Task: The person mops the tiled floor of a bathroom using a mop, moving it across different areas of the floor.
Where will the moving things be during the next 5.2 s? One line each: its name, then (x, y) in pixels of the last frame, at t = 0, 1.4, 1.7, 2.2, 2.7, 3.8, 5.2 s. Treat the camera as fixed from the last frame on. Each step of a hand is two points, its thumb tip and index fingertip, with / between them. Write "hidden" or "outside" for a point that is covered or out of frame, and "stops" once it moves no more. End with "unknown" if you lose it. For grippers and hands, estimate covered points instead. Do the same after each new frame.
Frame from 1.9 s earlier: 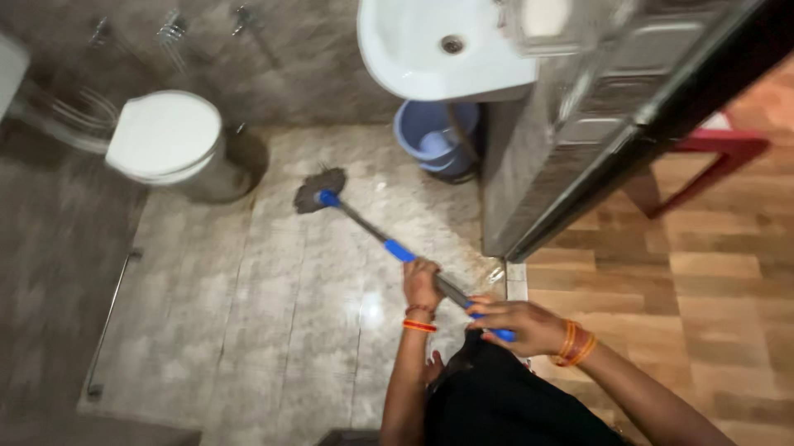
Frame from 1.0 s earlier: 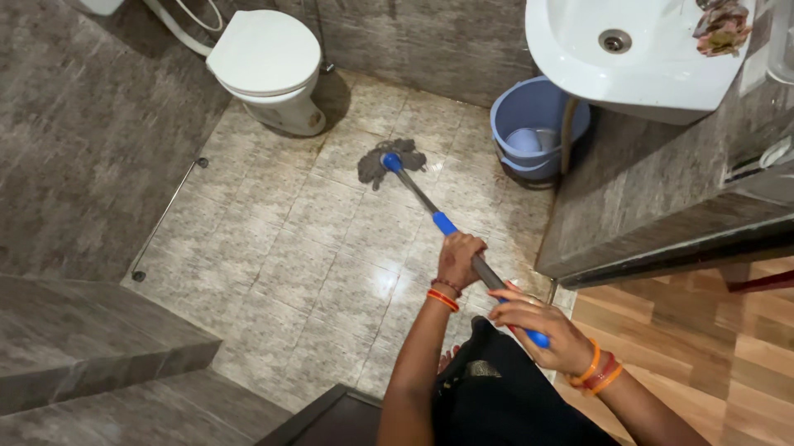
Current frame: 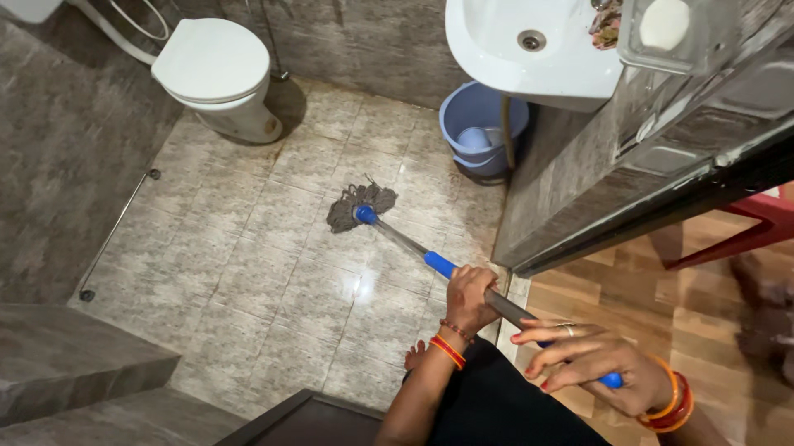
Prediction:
string mop with blue and metal handle: (439, 264) (395, 242) (415, 253) (386, 222) (401, 228) (376, 217) (423, 224)
left hand: (496, 290)/(495, 284) (445, 269)/(442, 265) (467, 276)/(468, 273) (418, 259)/(421, 252) (436, 263)/(437, 253) (400, 253)/(404, 246) (456, 249)/(452, 255)
right hand: (579, 377)/(554, 393) (501, 349)/(472, 355) (519, 370)/(503, 386) (465, 339)/(440, 345) (497, 339)/(468, 340) (440, 334)/(416, 332) (508, 355)/(484, 356)

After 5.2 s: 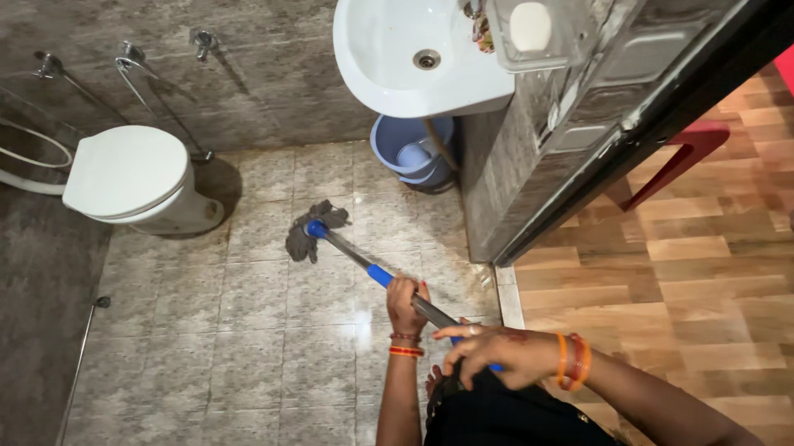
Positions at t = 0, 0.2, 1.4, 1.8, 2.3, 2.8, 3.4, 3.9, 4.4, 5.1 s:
string mop with blue and metal handle: (380, 275) (354, 268) (481, 267) (463, 286) (525, 306) (640, 314) (534, 292) (537, 304) (722, 356) (482, 327)
left hand: (421, 282)/(418, 289) (392, 287)/(389, 286) (495, 289)/(497, 282) (480, 303)/(482, 298) (548, 313)/(548, 306) (666, 308)/(658, 304) (548, 301)/(547, 294) (562, 309)/(558, 301) (791, 317)/(782, 334) (533, 337)/(525, 335)
right hand: (499, 378)/(477, 390) (454, 363)/(436, 372) (622, 345)/(612, 366) (603, 362)/(592, 376) (711, 373)/(693, 396) outside (706, 338)/(694, 362) (727, 353)/(715, 369) outside (607, 379)/(589, 385)

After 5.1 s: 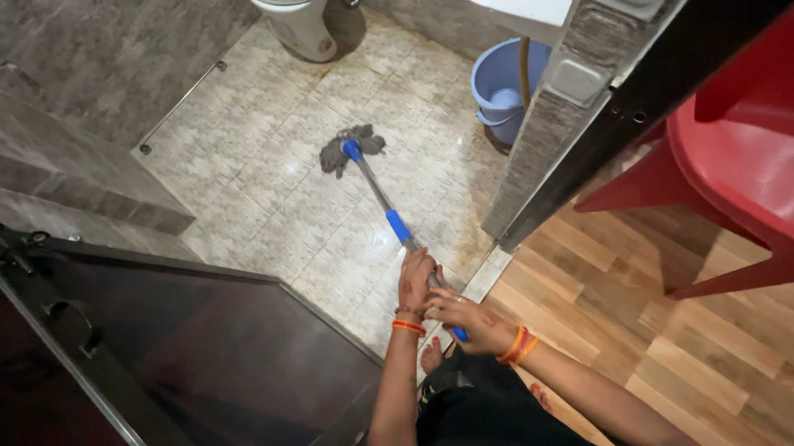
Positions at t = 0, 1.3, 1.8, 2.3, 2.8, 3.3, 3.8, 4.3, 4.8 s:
string mop with blue and metal handle: (398, 225) (477, 327) (406, 239) (460, 327) outside (411, 345) (408, 287) outside (398, 387)
left hand: (439, 276)/(432, 268) (531, 351)/(529, 346) (442, 276)/(446, 269) (505, 355)/(506, 347) outside (464, 353)/(458, 358) (448, 316)/(454, 305) outside (443, 392)/(431, 379)
right hand: (450, 332)/(429, 318) outside (474, 345)/(449, 333) outside outside outside (496, 391)/(465, 391) outside outside

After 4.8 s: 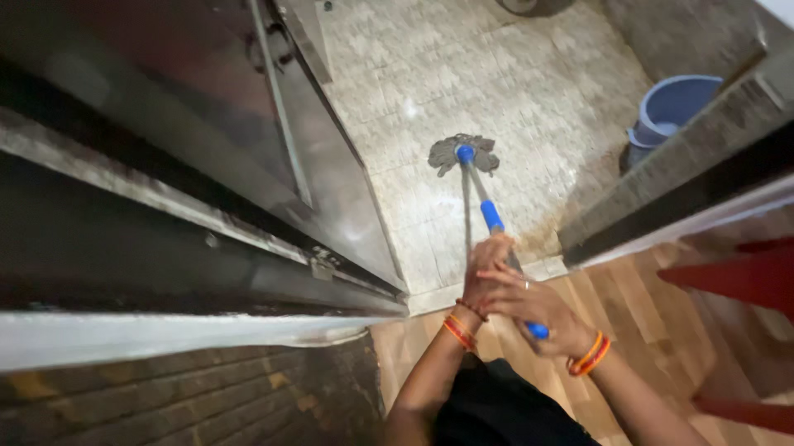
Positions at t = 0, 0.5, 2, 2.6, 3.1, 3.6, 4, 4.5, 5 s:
string mop with blue and metal handle: (491, 216) (456, 128) (464, 192) (504, 101) (497, 128) (475, 199) (508, 118) (519, 121) (522, 136)
left hand: (509, 261)/(507, 244) (481, 187)/(467, 162) (470, 306)/(462, 316) (515, 150)/(517, 158) (502, 215)/(500, 195) (451, 310)/(451, 287) (499, 202)/(501, 187) (507, 212)/(511, 198) (526, 223)/(527, 230)
right hand: (521, 321)/(490, 315) (448, 207)/(437, 194) (423, 282)/(448, 267) (469, 169)/(483, 166) (484, 209)/(486, 202) (449, 299)/(445, 290) (498, 201)/(487, 184) (499, 220)/(492, 194) (499, 258)/(489, 239)

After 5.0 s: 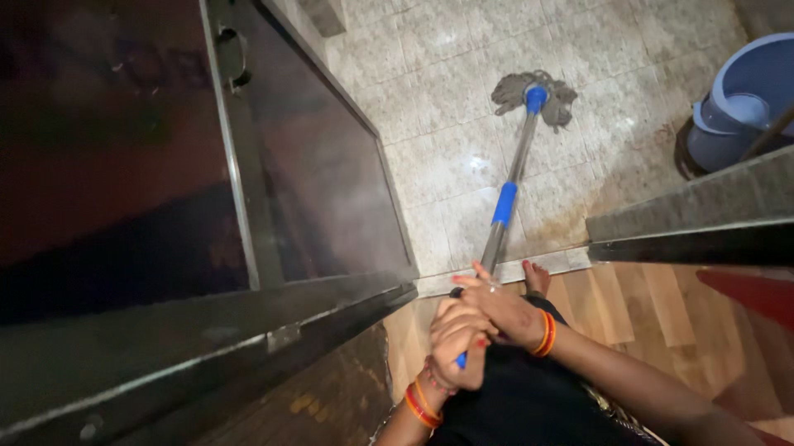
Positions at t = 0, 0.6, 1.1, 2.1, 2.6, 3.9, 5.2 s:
string mop with blue and metal handle: (504, 203) (549, 103) (521, 204) (549, 93) (482, 224) (524, 162) (555, 129)
left hand: (483, 333)/(484, 340) (549, 193)/(543, 197) (531, 359)/(502, 371) (552, 186)/(547, 186) (472, 365)/(459, 369) (524, 269)/(515, 272) (555, 240)/(542, 241)
right hand: (467, 333)/(457, 313) (521, 192)/(519, 179) (494, 304)/(488, 280) (542, 200)/(546, 162) (475, 298)/(455, 274) (505, 256)/(505, 218) (539, 215)/(538, 179)

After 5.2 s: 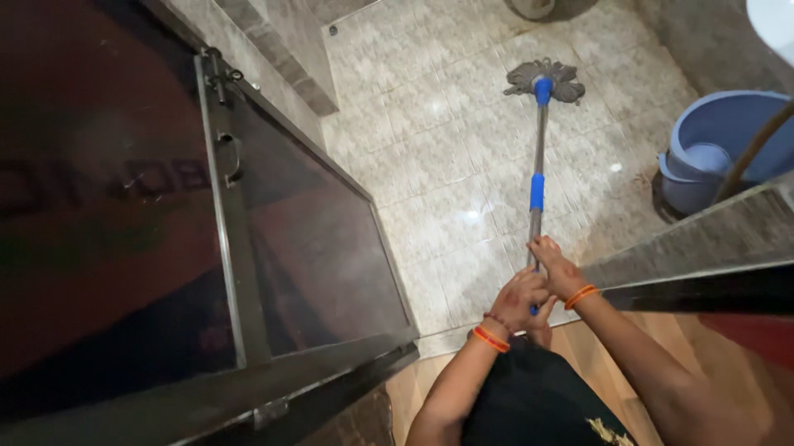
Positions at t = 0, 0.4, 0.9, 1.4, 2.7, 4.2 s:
string mop with blue and metal handle: (537, 192) (500, 259) (510, 264) (537, 168) (506, 253) (476, 307)
left hand: (553, 301)/(541, 304) (510, 397)/(489, 408) (524, 412)/(510, 405) (536, 278)/(540, 271) (504, 392)/(498, 383) outside
right hand: (534, 273)/(528, 238) (484, 342)/(477, 316) (481, 338)/(480, 323) (523, 239)/(521, 216) (464, 317)/(480, 319) (435, 354)/(447, 354)

